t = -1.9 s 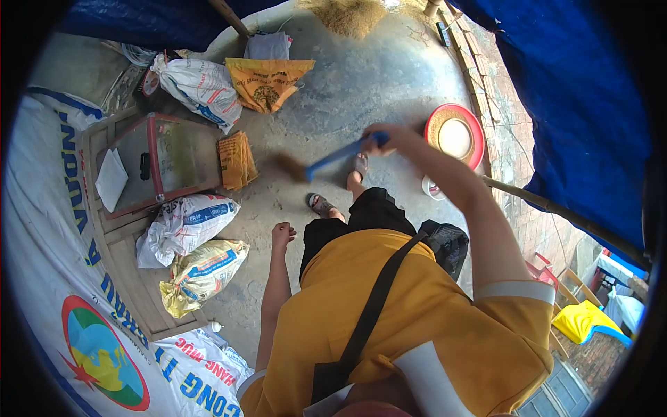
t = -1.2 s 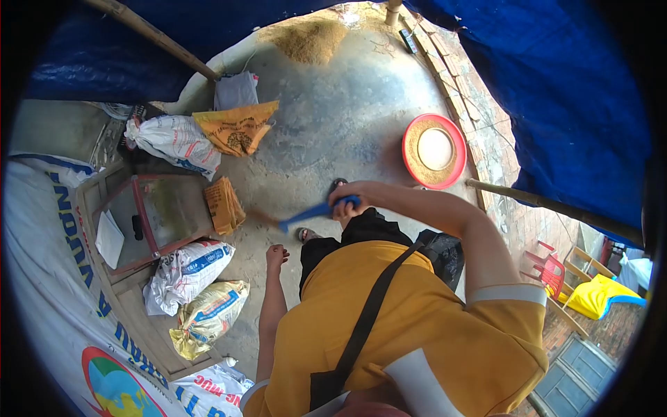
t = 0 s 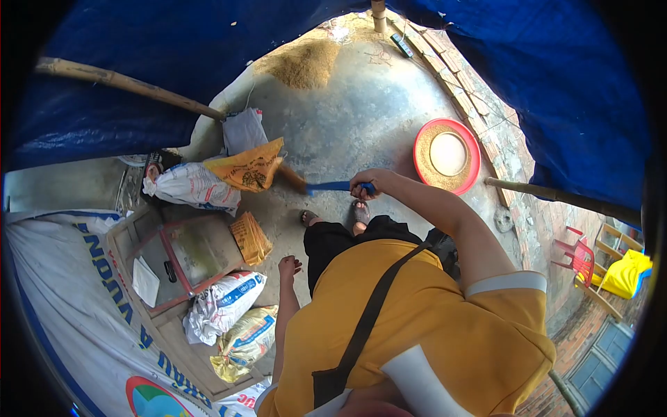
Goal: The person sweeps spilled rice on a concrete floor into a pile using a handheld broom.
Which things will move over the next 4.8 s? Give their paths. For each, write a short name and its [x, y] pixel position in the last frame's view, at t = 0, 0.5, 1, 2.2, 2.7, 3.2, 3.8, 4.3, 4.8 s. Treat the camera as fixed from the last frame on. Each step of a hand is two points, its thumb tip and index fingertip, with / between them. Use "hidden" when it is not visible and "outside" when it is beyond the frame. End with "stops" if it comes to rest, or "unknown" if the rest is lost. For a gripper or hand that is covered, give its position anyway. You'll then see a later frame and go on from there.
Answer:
straw broom with blue handle: [320, 187] [306, 99] [272, 145] [397, 318] [346, 197] [374, 235] [394, 267] [341, 107] [369, 209]
left hand: [293, 257]/[294, 256] [266, 240]/[268, 240] [237, 198]/[239, 200] [285, 199]/[285, 200] [252, 251]/[253, 252] [270, 220]/[270, 221] [258, 214]/[257, 216] [255, 175]/[256, 178] [264, 151]/[264, 155]
right hand: [349, 189]/[354, 188] [321, 143]/[325, 147] [298, 141]/[300, 145] [394, 335]/[393, 336] [339, 190]/[343, 193] [395, 313]/[389, 307] [394, 255]/[396, 258] [362, 146]/[357, 146] [378, 228]/[375, 229]

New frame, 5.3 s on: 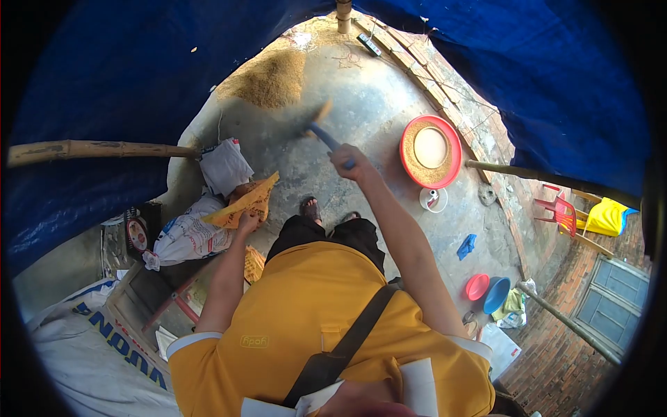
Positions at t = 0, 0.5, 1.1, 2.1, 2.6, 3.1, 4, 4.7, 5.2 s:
straw broom with blue handle: [324, 137] [388, 138] [393, 97] [389, 72] [409, 129] [313, 115] [287, 146] [270, 114] [269, 127]
left hand: [258, 216]/[258, 217] [276, 200]/[275, 203] [307, 176]/[306, 178] [309, 199]/[307, 203] [305, 183]/[303, 184] [290, 249]/[291, 250] [280, 262]/[284, 264] [275, 205]/[277, 205] [277, 200]/[280, 202]
right hand: [340, 147]/[338, 148] [398, 170]/[394, 171] [427, 123]/[425, 126] [418, 95]/[416, 98] [411, 151]/[413, 154] [354, 139]/[358, 143] [330, 174]/[335, 175] [296, 93]/[301, 95] [297, 89]/[301, 98]

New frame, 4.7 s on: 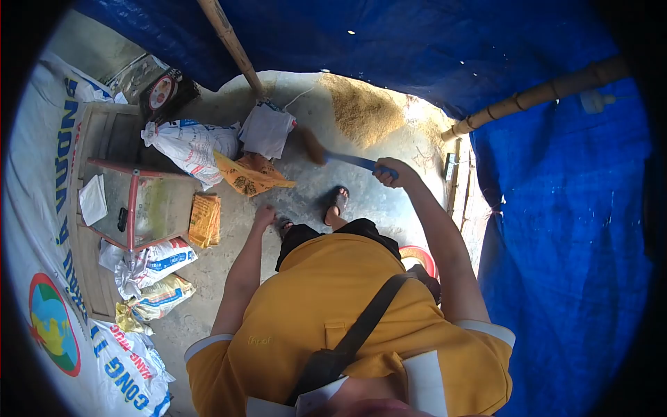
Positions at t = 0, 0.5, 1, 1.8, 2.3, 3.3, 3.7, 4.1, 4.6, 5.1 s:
straw broom with blue handle: [345, 158] [334, 165] [370, 118] [323, 189] [306, 292] [283, 319] [292, 336] [267, 375] [302, 261] [346, 287]
left hand: [273, 208]/[274, 210] [278, 207]/[278, 210] [288, 210]/[288, 213] [285, 265]/[289, 266] [304, 303]/[313, 298] [303, 304]/[307, 301] [300, 357]/[308, 350] [280, 365]/[282, 365] [334, 257]/[336, 257] [357, 324]/[361, 319]
right hand: [376, 166]/[377, 171] [380, 165]/[375, 172] [384, 150]/[381, 154] [373, 165]/[366, 177] [312, 305]/[316, 305] [338, 298]/[334, 296] [325, 298]/[322, 295] [352, 278]/[348, 277] [403, 238]/[398, 238] [394, 226]/[389, 227]

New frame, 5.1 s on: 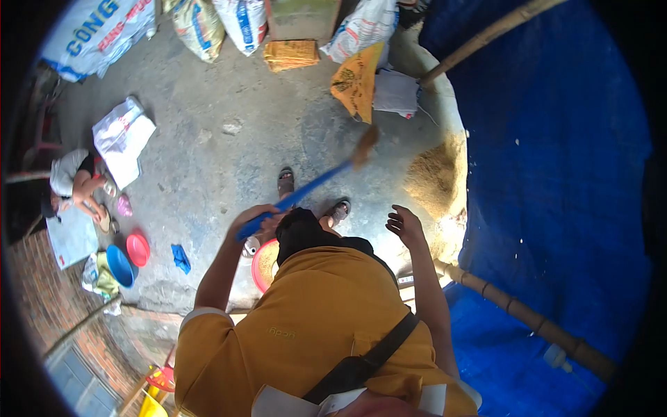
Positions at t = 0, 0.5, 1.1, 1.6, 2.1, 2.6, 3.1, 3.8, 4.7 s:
straw broom with blue handle: [323, 178] [199, 170] [344, 199] [204, 146] [131, 146] [151, 86] [138, 59] [123, 59] [112, 83]
left hand: [275, 211]/[283, 214] [222, 171]/[223, 175] [297, 198]/[315, 210] [201, 190]/[199, 196] [138, 179]/[143, 178] [139, 121]/[148, 119] [128, 83]/[135, 84] [126, 55]/[125, 58] [115, 81]/[114, 82]
right hand: [401, 210]/[394, 207] [397, 209]/[391, 206] [385, 207]/[379, 204] [370, 181]/[370, 182] [293, 124]/[295, 126] [288, 81]/[291, 84] [273, 57]/[276, 62] [204, 57]/[210, 59] [167, 143]/[173, 146]

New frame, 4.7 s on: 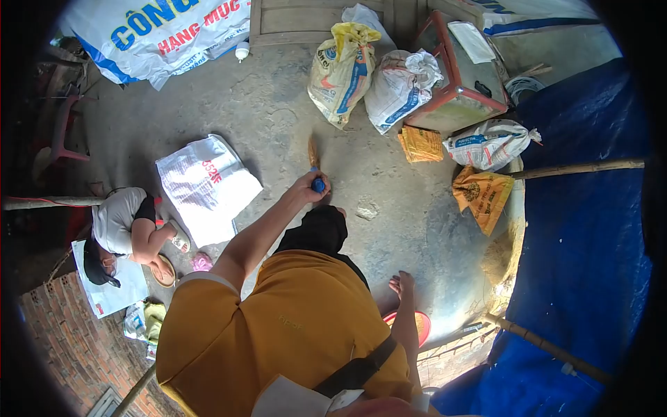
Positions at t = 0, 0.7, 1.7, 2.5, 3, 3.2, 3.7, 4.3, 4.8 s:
straw broom with blue handle: [316, 174] [239, 113] [257, 116] [235, 116] [371, 205] [353, 190] [277, 136] [418, 239] [339, 158]
left hand: [324, 174]/[321, 176] [219, 121]/[220, 126] [233, 126]/[236, 131] [259, 134]/[260, 131] [336, 187]/[344, 200] [295, 164]/[306, 178] [309, 157]/[307, 156] [384, 220]/[385, 230] [347, 158]/[346, 158]
right hand: [401, 273]/[400, 272] [367, 236]/[367, 236] [341, 229]/[342, 231] [355, 285]/[355, 283] [375, 300]/[374, 298] [381, 297]/[380, 295] [385, 303]/[385, 301] [377, 329]/[376, 326] [394, 328]/[394, 326]

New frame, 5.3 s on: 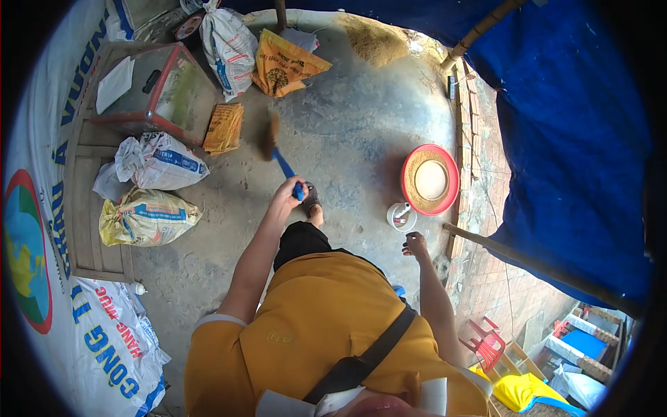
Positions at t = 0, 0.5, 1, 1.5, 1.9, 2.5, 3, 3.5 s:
straw broom with blue handle: [281, 162] [242, 174] [249, 181] [347, 111] [273, 188] [394, 108] [314, 192] [313, 222]
left hand: [302, 179]/[299, 181] [221, 202]/[232, 202] [283, 164]/[283, 165] [313, 148]/[327, 146] [288, 189]/[288, 192] [392, 131]/[395, 133] [325, 233]/[328, 228] [336, 196]/[335, 199]
right hand: [409, 236]/[407, 235] [406, 197]/[404, 196] [415, 184]/[413, 183] [431, 149]/[428, 150] [446, 141]/[444, 142] [453, 142]/[451, 143] [441, 137]/[439, 138] [436, 148]/[435, 149]

